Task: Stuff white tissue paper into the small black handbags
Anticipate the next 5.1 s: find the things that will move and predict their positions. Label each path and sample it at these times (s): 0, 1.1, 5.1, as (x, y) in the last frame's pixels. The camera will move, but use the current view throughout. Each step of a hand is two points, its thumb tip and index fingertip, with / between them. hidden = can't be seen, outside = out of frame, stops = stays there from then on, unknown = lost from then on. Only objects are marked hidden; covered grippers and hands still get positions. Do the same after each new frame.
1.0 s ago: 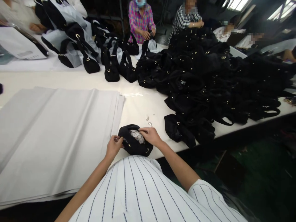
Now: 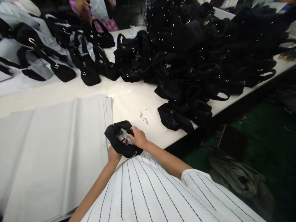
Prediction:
small black handbag: (123, 139) (123, 139) (108, 167)
left hand: (125, 141)/(121, 140) (113, 132)/(110, 126) (80, 175)/(90, 167)
right hand: (127, 136)/(129, 132) (125, 134)/(124, 130) (110, 159)/(109, 158)

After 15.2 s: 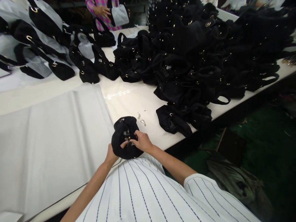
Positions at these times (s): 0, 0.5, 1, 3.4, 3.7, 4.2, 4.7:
small black handbag: (126, 138) (124, 138) (125, 138) (128, 140) (123, 142) (127, 136) (128, 128)
right hand: (130, 140)/(134, 137) (128, 141)/(132, 139) (128, 140)/(131, 139) (146, 122)/(142, 118) (129, 145)/(122, 121) (131, 130)/(130, 125) (134, 115)/(136, 114)

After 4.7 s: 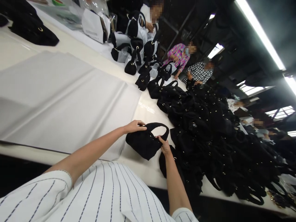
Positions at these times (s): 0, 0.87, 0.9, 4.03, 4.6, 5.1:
small black handbag: (145, 142) (145, 142) (145, 143) (154, 89) stops
small black handbag: (166, 164) (166, 164) (166, 164) (166, 164) (166, 159) (153, 146)
left hand: (144, 130)/(143, 126) (135, 139)/(135, 140) (134, 138)/(134, 139) unknown
right hand: (159, 138)/(158, 137) (166, 150)/(167, 145) (165, 151)/(166, 146) (138, 139)/(141, 132) (180, 183)/(184, 176) (186, 154)/(187, 154)

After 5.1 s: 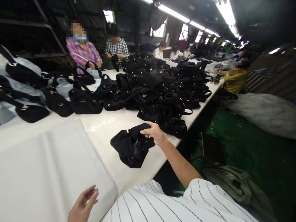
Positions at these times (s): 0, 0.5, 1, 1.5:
small black handbag: (131, 147) (95, 184) (80, 202) (89, 199)
right hand: (141, 133)/(144, 130) (93, 206)/(75, 213) (85, 188)/(84, 173) (99, 159)/(94, 154)

